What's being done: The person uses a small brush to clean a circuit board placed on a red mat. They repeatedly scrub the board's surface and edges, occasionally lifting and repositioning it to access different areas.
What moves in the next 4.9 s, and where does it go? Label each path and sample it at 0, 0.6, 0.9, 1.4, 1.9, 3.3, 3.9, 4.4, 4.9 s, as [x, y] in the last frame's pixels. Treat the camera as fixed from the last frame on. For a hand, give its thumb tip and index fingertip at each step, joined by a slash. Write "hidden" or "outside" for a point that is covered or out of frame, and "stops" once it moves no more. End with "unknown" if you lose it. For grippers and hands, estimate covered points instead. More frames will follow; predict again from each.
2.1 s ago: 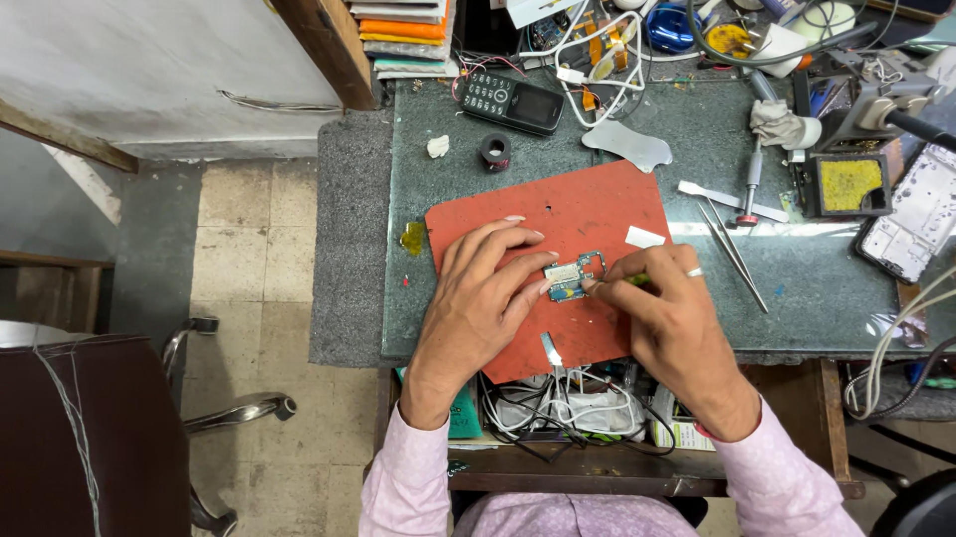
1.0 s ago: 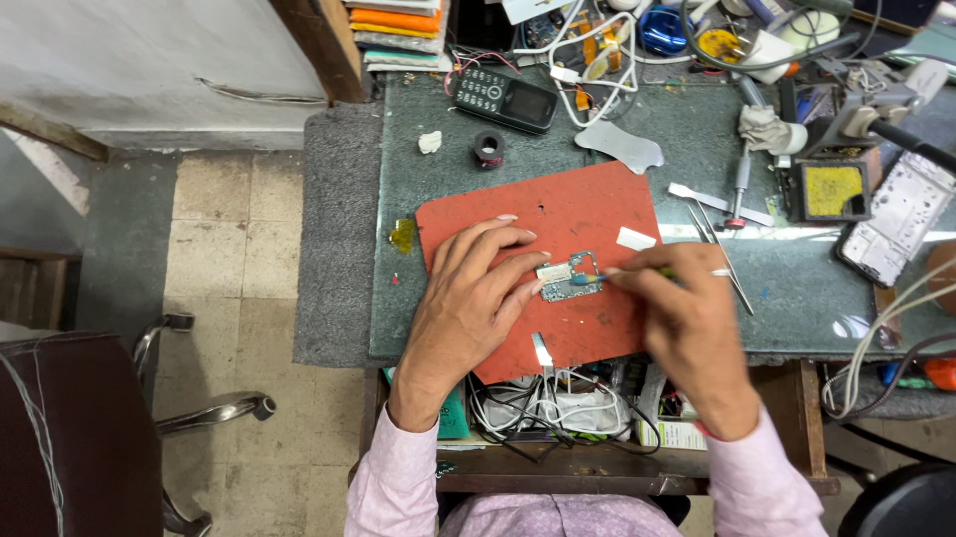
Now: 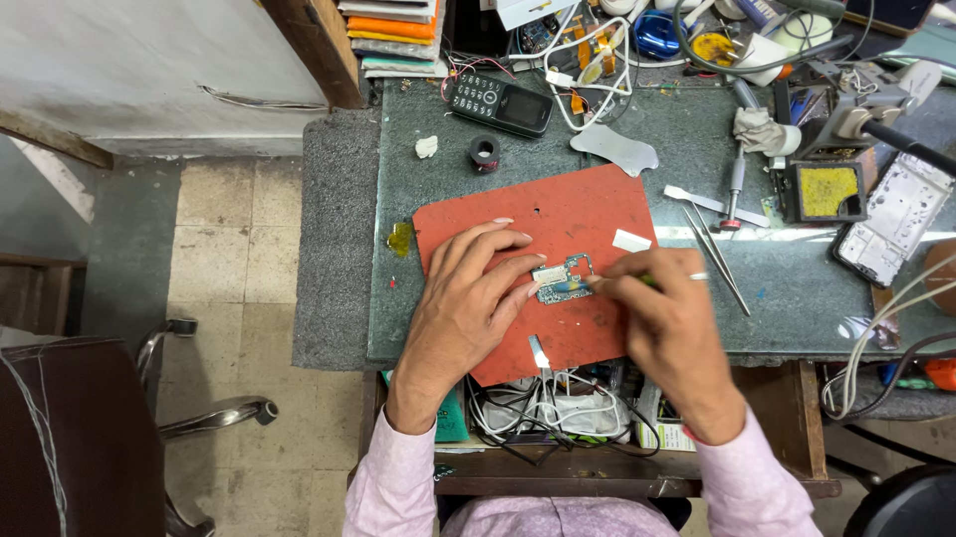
small phone circuit board: [563, 279] [563, 277] [558, 280] [560, 281] [560, 278] [565, 289] [562, 308] [562, 287] [564, 268]
blue and green toothbrush: [589, 282] [596, 284] [572, 294] [573, 297] [591, 286] [619, 308] [615, 316] [592, 280] [581, 267]
left hand: [534, 292]/[539, 261] [532, 289]/[539, 258] [532, 290]/[536, 258] [534, 288]/[537, 259] [531, 291]/[536, 259] [552, 326]/[551, 280] [559, 341]/[565, 268] [576, 315]/[558, 226] [556, 303]/[554, 222]
right hand: [634, 297]/[596, 281] [651, 309]/[607, 292] [627, 314]/[585, 294] [627, 313]/[591, 298] [634, 303]/[603, 288] [624, 334]/[626, 298] [620, 344]/[623, 307] [597, 302]/[598, 268] [587, 293]/[586, 256]

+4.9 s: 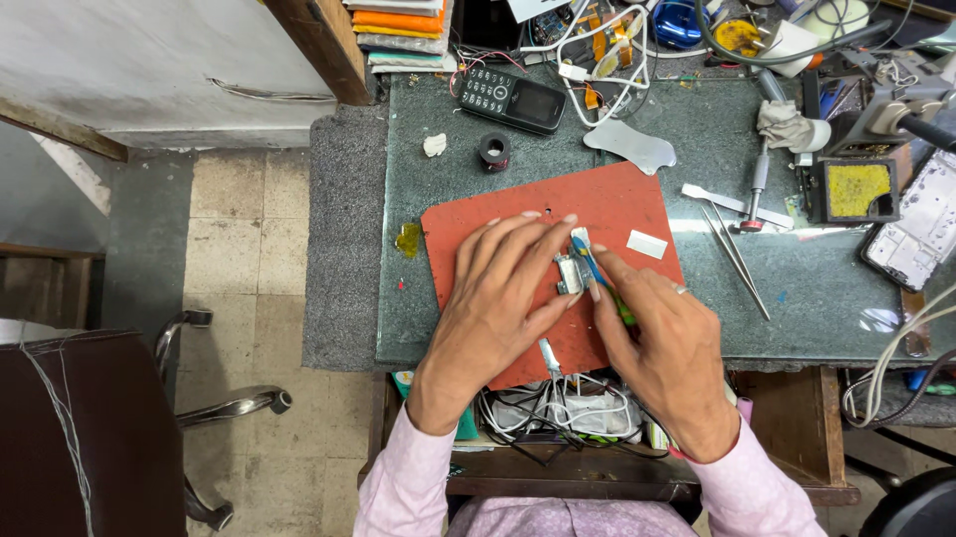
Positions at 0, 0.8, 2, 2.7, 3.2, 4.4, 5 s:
blue and green toothbrush: [593, 265] [579, 236] [577, 228] [583, 228] [580, 240] [586, 265] [577, 239]
right hand: [598, 293]/[599, 254] [593, 280]/[585, 235] [598, 277]/[588, 232] [599, 276]/[592, 233] [592, 281]/[583, 231] [604, 312]/[591, 265] [595, 285]/[585, 243]

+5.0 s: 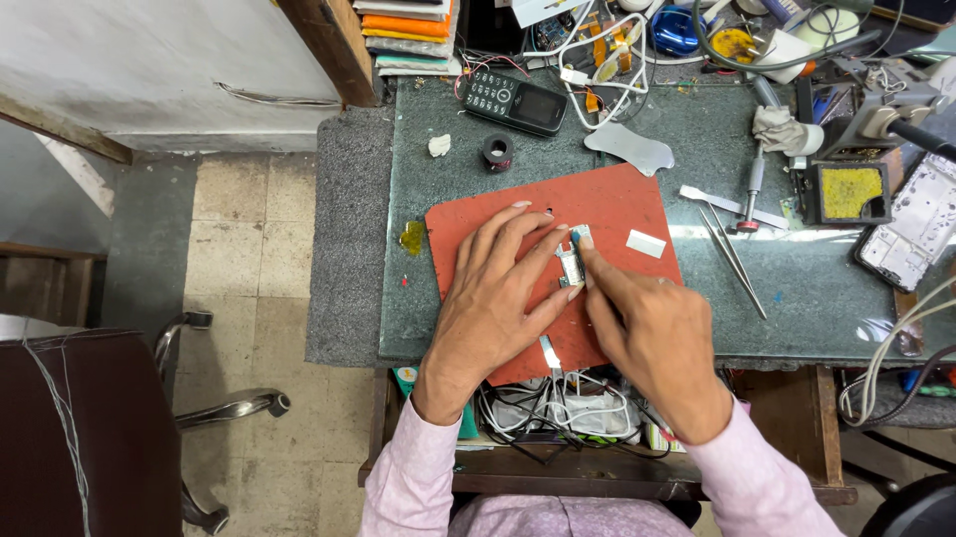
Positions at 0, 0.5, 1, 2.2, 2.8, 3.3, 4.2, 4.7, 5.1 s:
blue and green toothbrush: [577, 242] [575, 241] [577, 245] [590, 279] [592, 260] [595, 274] [587, 273] [592, 260] [592, 257]
right hand: [594, 286]/[584, 246] [591, 289]/[583, 246] [592, 294]/[584, 251] [606, 325]/[594, 279] [604, 314]/[599, 267] [604, 320]/[597, 269] [600, 324]/[593, 275] [601, 305]/[598, 257] [601, 304]/[598, 255]

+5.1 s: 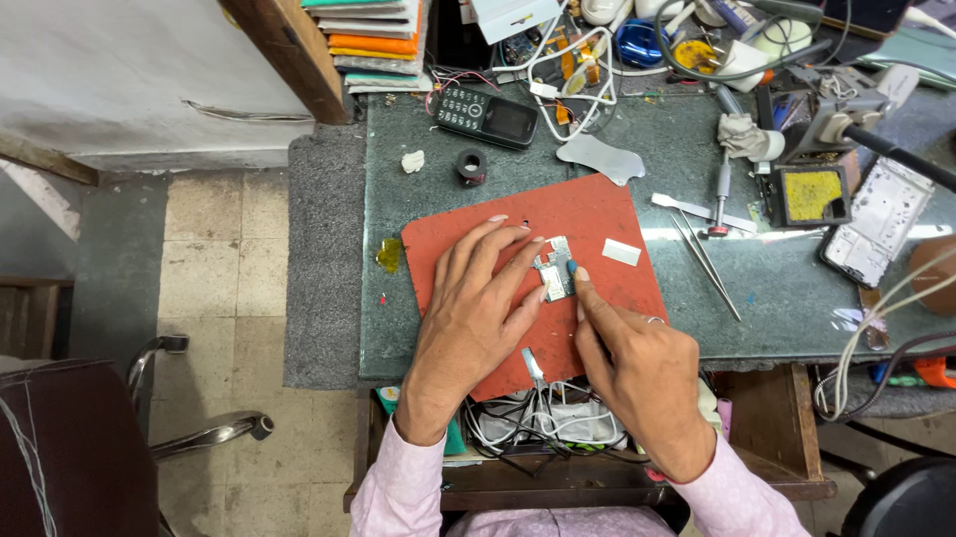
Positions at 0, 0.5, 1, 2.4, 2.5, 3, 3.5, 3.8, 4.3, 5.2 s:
blue and green toothbrush: [572, 270] [565, 256] [555, 243] [570, 243] [565, 228] [556, 255] [556, 261] stops
right hand: [582, 316]/[578, 268] [577, 301]/[570, 256] [568, 294]/[562, 247] [580, 269]/[572, 234] [577, 259]/[570, 230] [570, 298]/[564, 261] [571, 305]/[562, 267] stops

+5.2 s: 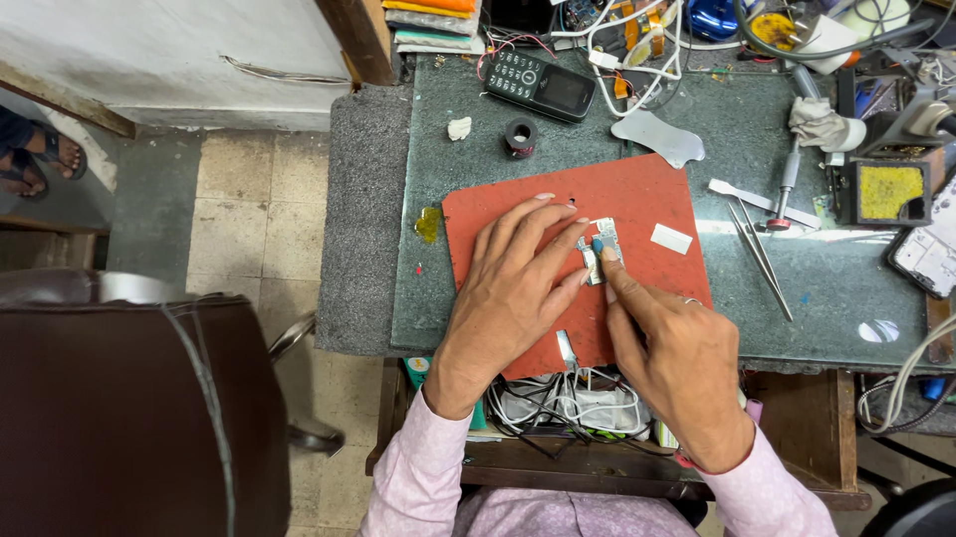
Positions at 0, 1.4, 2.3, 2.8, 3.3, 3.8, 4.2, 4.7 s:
blue and green toothbrush: [597, 249] [602, 238] [600, 230] [599, 229] [607, 239] stops
right hand: [613, 297]/[604, 255] [612, 287]/[606, 237] [611, 277]/[607, 228] [611, 276]/[607, 226] [615, 284]/[611, 234] [619, 287]/[615, 239] [621, 283]/[618, 237] [619, 279]/[615, 238]

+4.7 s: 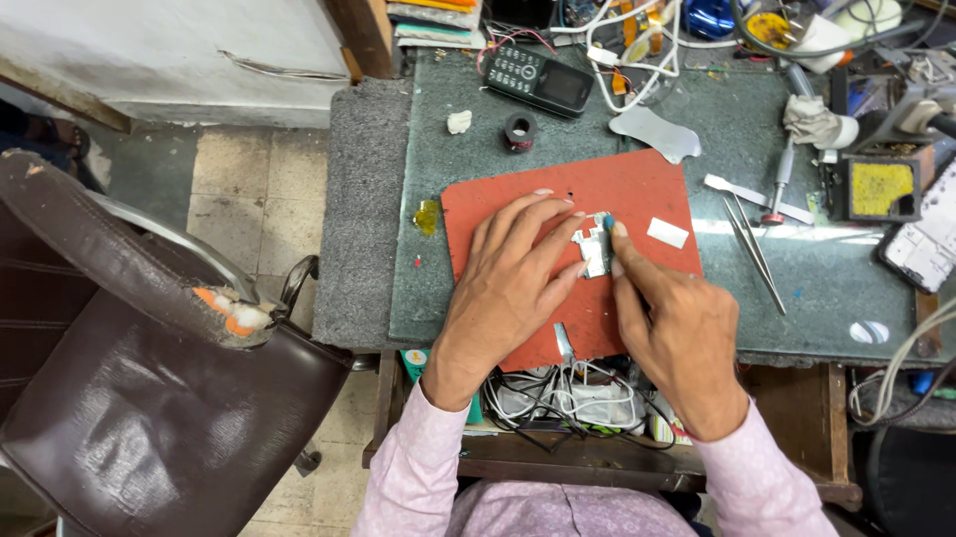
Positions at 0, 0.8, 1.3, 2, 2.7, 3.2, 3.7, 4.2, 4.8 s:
blue and green toothbrush: [609, 225] [607, 222] [603, 220] [615, 251] [616, 255] [617, 257] [617, 263] stops
right hand: [618, 270]/[614, 230] [619, 271]/[612, 225] [616, 266]/[609, 223] [628, 301]/[621, 251] [628, 303]/[623, 254] [626, 309]/[623, 260] [628, 314]/[621, 264] [626, 310]/[621, 261] [622, 313]/[614, 262]

